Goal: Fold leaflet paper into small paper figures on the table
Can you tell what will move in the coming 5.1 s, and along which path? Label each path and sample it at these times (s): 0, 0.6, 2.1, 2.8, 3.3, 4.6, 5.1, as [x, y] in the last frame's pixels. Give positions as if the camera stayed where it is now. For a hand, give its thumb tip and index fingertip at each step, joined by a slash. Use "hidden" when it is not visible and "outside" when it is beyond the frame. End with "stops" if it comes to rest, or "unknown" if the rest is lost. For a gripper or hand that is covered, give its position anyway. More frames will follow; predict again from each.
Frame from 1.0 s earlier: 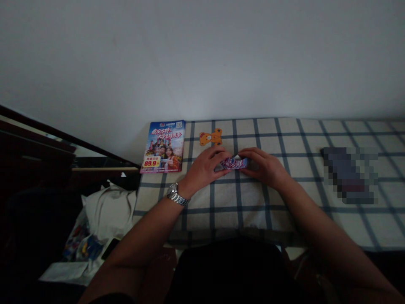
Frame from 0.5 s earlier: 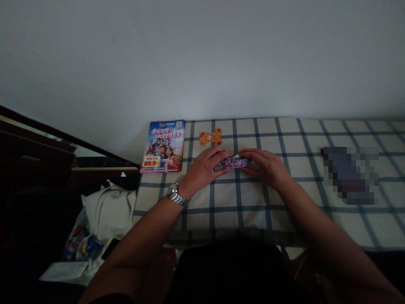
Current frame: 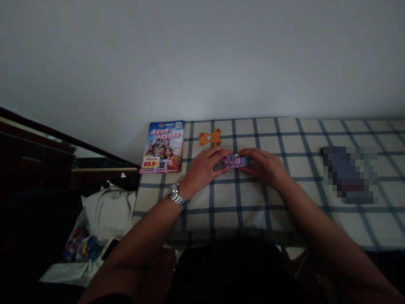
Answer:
small colorful folded paper figure: [232, 162] [233, 162] [270, 136] stops
left hand: [230, 169]/[231, 154] [230, 170]/[233, 153] [224, 163]/[226, 156] [225, 164]/[226, 158] [207, 166]/[210, 160] [167, 168]/[171, 161] [171, 173]/[170, 169]
right hand: [241, 168]/[238, 156] [243, 166]/[241, 159] [278, 138]/[282, 131] [243, 163]/[238, 153] stops

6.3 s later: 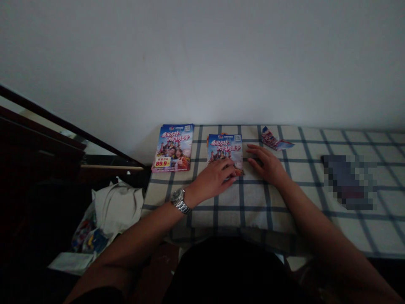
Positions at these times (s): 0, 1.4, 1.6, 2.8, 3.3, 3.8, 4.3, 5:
colorful leaflet with white back: [225, 156] [236, 159] [237, 158] [236, 158] [237, 160] [237, 159] [237, 155] [237, 160]
left hand: [235, 179]/[238, 176] [234, 165]/[234, 148] [232, 177]/[236, 164] [230, 167]/[231, 166] [232, 164]/[232, 162] [231, 157]/[231, 155] [230, 151]/[230, 149] [231, 154]/[232, 145]
right hand: [249, 161]/[245, 151] [243, 171]/[239, 156] [243, 171]/[240, 155] [246, 174]/[242, 167] [246, 167]/[244, 164] [245, 160]/[245, 159] [244, 154]/[244, 151] [244, 156]/[244, 154]

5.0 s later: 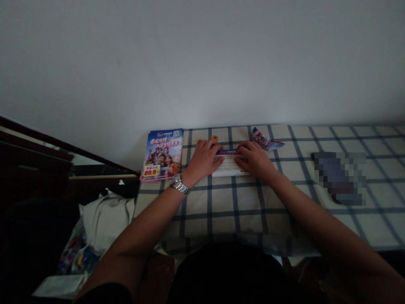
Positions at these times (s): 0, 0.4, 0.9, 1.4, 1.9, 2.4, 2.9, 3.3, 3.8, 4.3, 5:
left hand: [223, 158]/[223, 148] [222, 161]/[221, 152] [222, 163]/[221, 155] [222, 164]/[221, 157] [222, 163]/[220, 157] [222, 162]/[220, 157] [222, 163]/[219, 157] [222, 163]/[219, 157] [222, 163]/[219, 157] [222, 162]/[219, 157] [224, 163]/[226, 161]

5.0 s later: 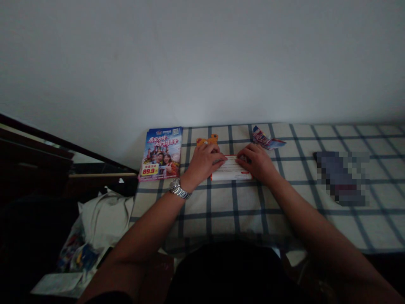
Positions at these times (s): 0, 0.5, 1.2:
left hand: [224, 162]/[226, 160] [232, 169]/[229, 164] [230, 174]/[235, 164]

